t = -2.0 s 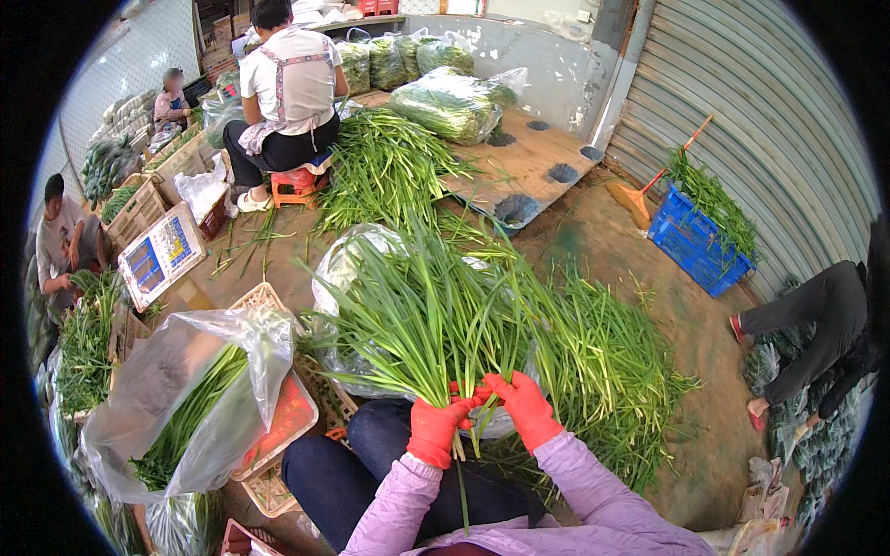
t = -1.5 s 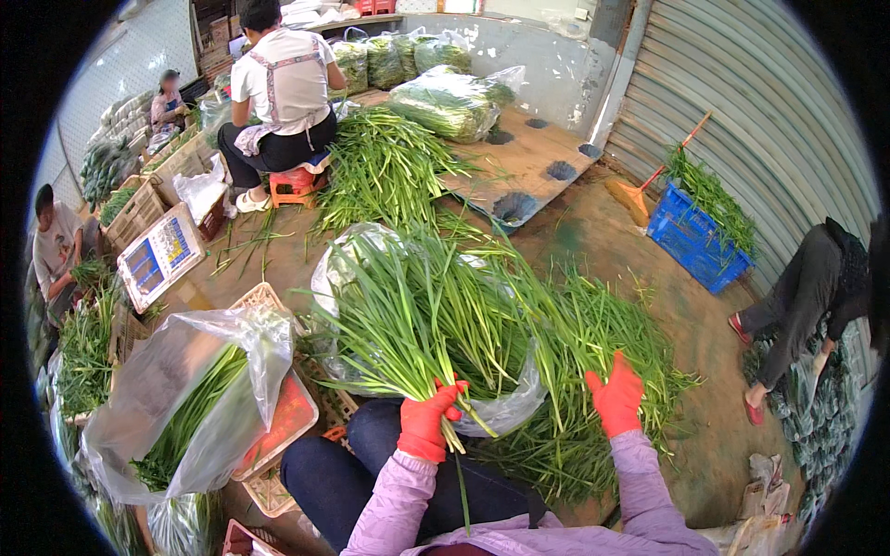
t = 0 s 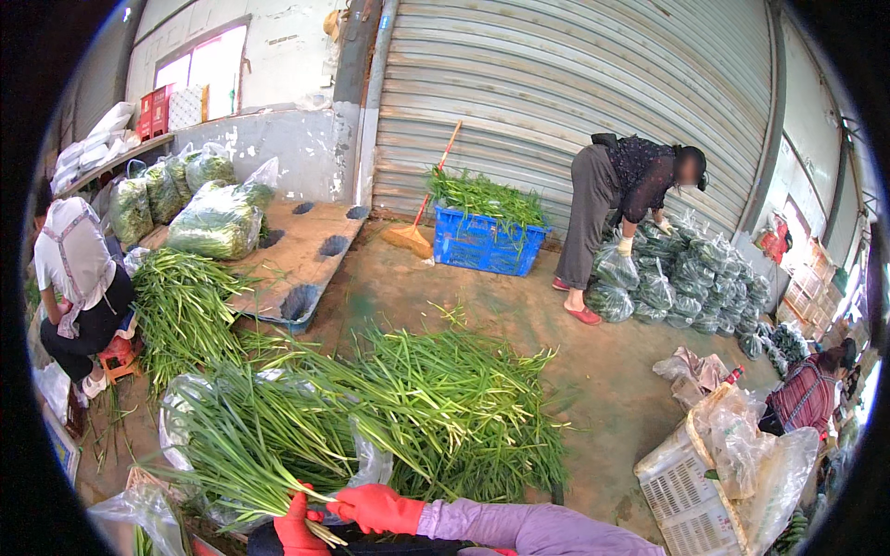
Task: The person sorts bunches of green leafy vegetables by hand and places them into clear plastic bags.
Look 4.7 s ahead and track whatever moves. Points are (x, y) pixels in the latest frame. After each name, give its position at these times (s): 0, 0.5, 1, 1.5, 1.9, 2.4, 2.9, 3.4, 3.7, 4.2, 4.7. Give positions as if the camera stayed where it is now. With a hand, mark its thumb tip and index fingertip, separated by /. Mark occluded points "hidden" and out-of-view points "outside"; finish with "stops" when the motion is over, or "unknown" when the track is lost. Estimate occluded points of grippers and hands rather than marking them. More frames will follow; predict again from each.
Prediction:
bunch of garlic chives: (243, 466) (232, 471) (220, 495) (229, 485) (235, 484) (234, 489) (250, 472) (238, 494) stops
left hand: (296, 496)/(294, 489) (287, 502)/(282, 491) (272, 504)/(266, 487) (290, 500)/(285, 487) (293, 498)/(287, 485) (286, 499)/(282, 483) (313, 495)/(310, 482) (289, 502)/(274, 486) stops
right hand: (331, 505)/(343, 515) (357, 511)/(364, 512) (345, 457)/(348, 452) (349, 452)/(344, 462) (378, 448)/(373, 452) (389, 446)/(376, 452) (361, 502)/(354, 509) (370, 423)/(356, 437) (319, 476)/(323, 473) (310, 459)/(312, 461) (323, 444)/(324, 449)

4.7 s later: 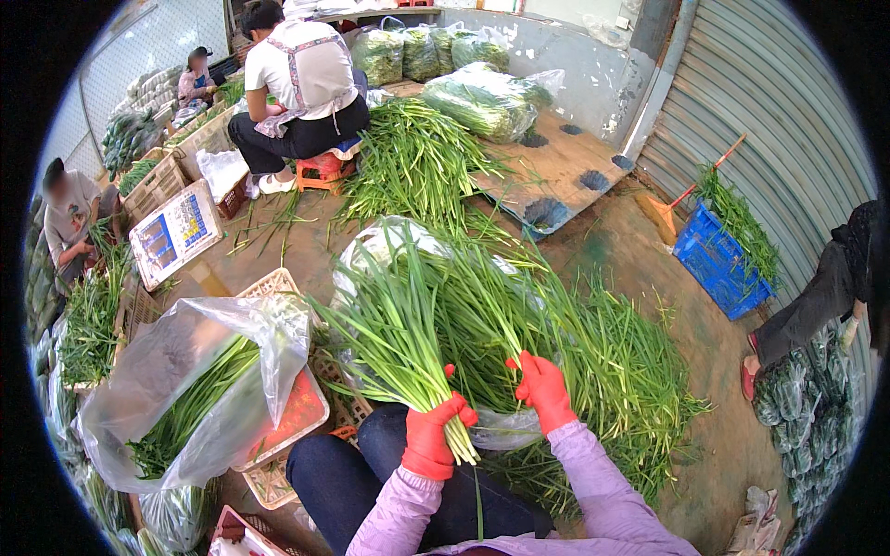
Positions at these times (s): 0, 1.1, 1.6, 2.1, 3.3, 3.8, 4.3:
bunch of garlic chives: (407, 354) (428, 348) (401, 351) (352, 357) (354, 349) (369, 348) (366, 350)
wide clear plastic bag of chives: (456, 331) (456, 331) (456, 331) (455, 328) (462, 313) (461, 326) (462, 331)
left hand: (463, 403)/(450, 371) (479, 406)/(475, 380) (457, 401)/(445, 365) (394, 434)/(388, 382) (408, 424)/(431, 429) (415, 421)/(421, 373) (409, 423)/(417, 376)
right hand: (523, 362)/(516, 366) (523, 403)/(524, 404) (581, 398)/(588, 386) (497, 317)/(513, 291) (587, 307)/(580, 289) (582, 351)/(587, 326) (500, 435)/(500, 423)

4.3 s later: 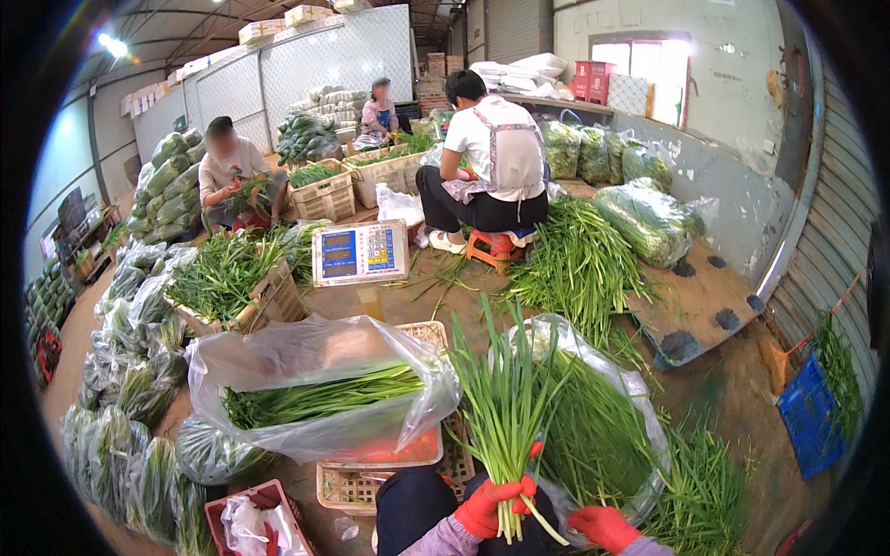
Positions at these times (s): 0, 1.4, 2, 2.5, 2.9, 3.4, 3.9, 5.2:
bunch of garlic chives: (503, 420) (494, 421) (516, 425) (532, 427) (583, 431) (577, 428) (574, 431) (433, 207)
wide clear plastic bag of chives: (587, 428) (579, 431) (564, 415) stops
left hand: (516, 488)/(533, 454) (500, 488)/(518, 449) (509, 498)/(533, 459) (538, 503)/(556, 464) (604, 504)/(608, 476) (599, 488)/(603, 479) (600, 482)/(611, 470) (358, 406)/(358, 374)
right hand: (571, 527)/(574, 518) (628, 442)/(642, 425) (582, 490)/(572, 477) (697, 494)/(707, 481) (590, 516)/(577, 521) (609, 486)/(615, 471) (587, 507)/(593, 495) (377, 319)/(376, 301)

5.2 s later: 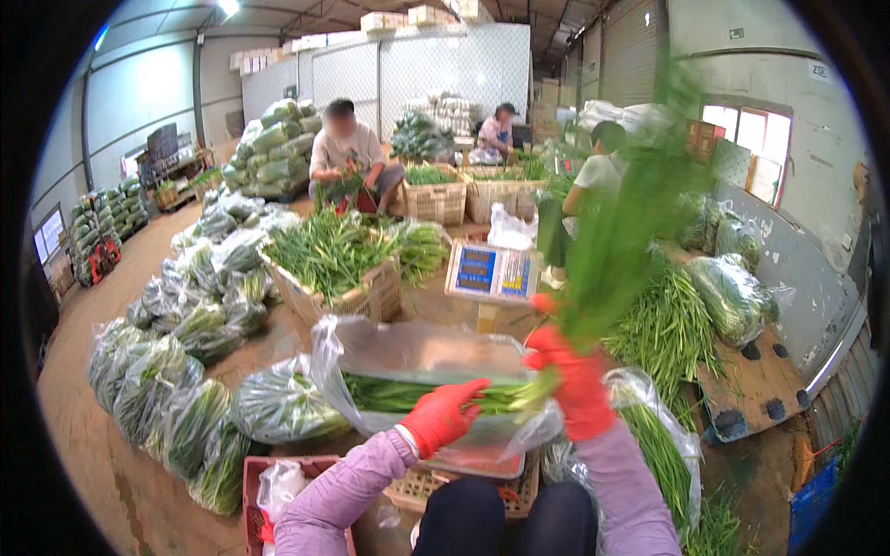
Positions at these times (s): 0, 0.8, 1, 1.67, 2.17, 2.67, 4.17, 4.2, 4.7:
bunch of garlic chives: (612, 264) (452, 393) (452, 393) (452, 393) hidden hidden hidden hidden hidden
thick bunch of garlic chives: hidden hidden hidden (640, 435) (637, 449) (623, 467) (623, 484) (623, 483) (700, 468)
wide clear plastic bag of chives: (642, 452) (642, 452) (634, 460) (617, 462) (626, 470) stops
left hand: (478, 413)/(487, 385) (380, 350)/(380, 330) (535, 460)/(558, 444) (528, 496)/(515, 496) (595, 519)/(608, 498) (575, 495)/(577, 486) (599, 487)/(607, 470) (603, 488)/(611, 470) (598, 471)/(597, 466)
right hand: (542, 345)/(540, 328) (550, 397)/(548, 376) (672, 395)/(669, 391) (639, 472)/(676, 445) (628, 486)/(647, 474) (618, 488)/(629, 481) (590, 468)/(595, 449) (595, 468)/(599, 445) (736, 434)/(757, 397)

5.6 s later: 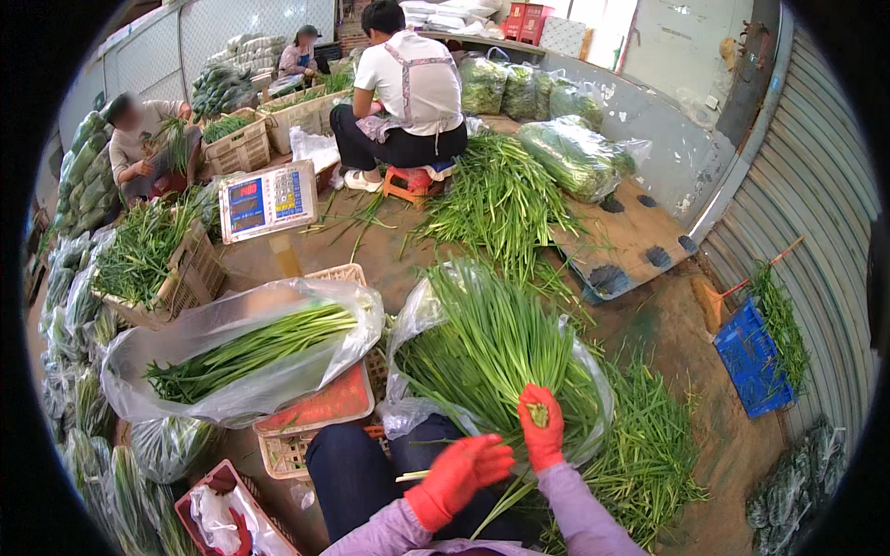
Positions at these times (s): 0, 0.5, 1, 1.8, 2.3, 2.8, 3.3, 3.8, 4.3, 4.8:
thick bunch of garlic chives: (512, 345) (515, 379) (533, 384) (475, 347) (531, 347) stops
small bunch of garlic chives: hidden hidden hidden (558, 440) (597, 385) (521, 403) (483, 372) (432, 326) (496, 377) (462, 357)
left hand: (483, 436)/(497, 436) (498, 432)/(535, 445) (524, 464)/(533, 458) (465, 421)/(472, 410) (521, 436)/(500, 409) (520, 441)/(531, 454) (484, 404)/(500, 416) (448, 359)/(466, 353) (508, 427)/(516, 434) (479, 416)/(492, 405)
right hand: (524, 407)/(537, 390) (549, 471)/(561, 436) (648, 424)/(649, 424) (555, 431)/(541, 421) (592, 379)/(575, 377) (548, 421)/(525, 430) (552, 395)/(538, 393) (533, 400)/(542, 390) (505, 455)/(514, 428) (571, 417)/(571, 413)

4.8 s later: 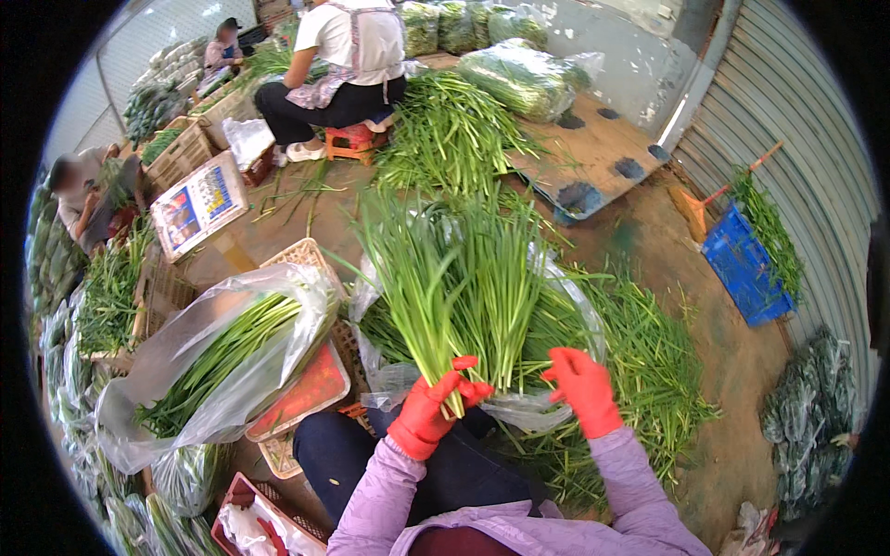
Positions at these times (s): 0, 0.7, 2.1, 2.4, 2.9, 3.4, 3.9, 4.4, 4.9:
small bunch of garlic chives: (424, 313) (396, 312) (389, 318) (444, 319) (374, 309) (375, 315) (380, 314) (381, 317) (447, 324)
left hand: (454, 376)/(469, 360) (437, 362)/(443, 351) (436, 367)/(441, 346) (467, 383)/(478, 373) (392, 378)/(416, 347) (404, 370)/(420, 350) (410, 367)/(429, 347) (410, 373)/(428, 349) (493, 387)/(492, 374)
right hand: (559, 358)/(560, 352) (600, 352)/(592, 351) (536, 331)/(514, 339) (473, 377)/(475, 368) (535, 350)/(530, 335) (491, 366)/(501, 370) (484, 367)/(493, 377) (547, 357)/(535, 368) (530, 393)/(533, 373)

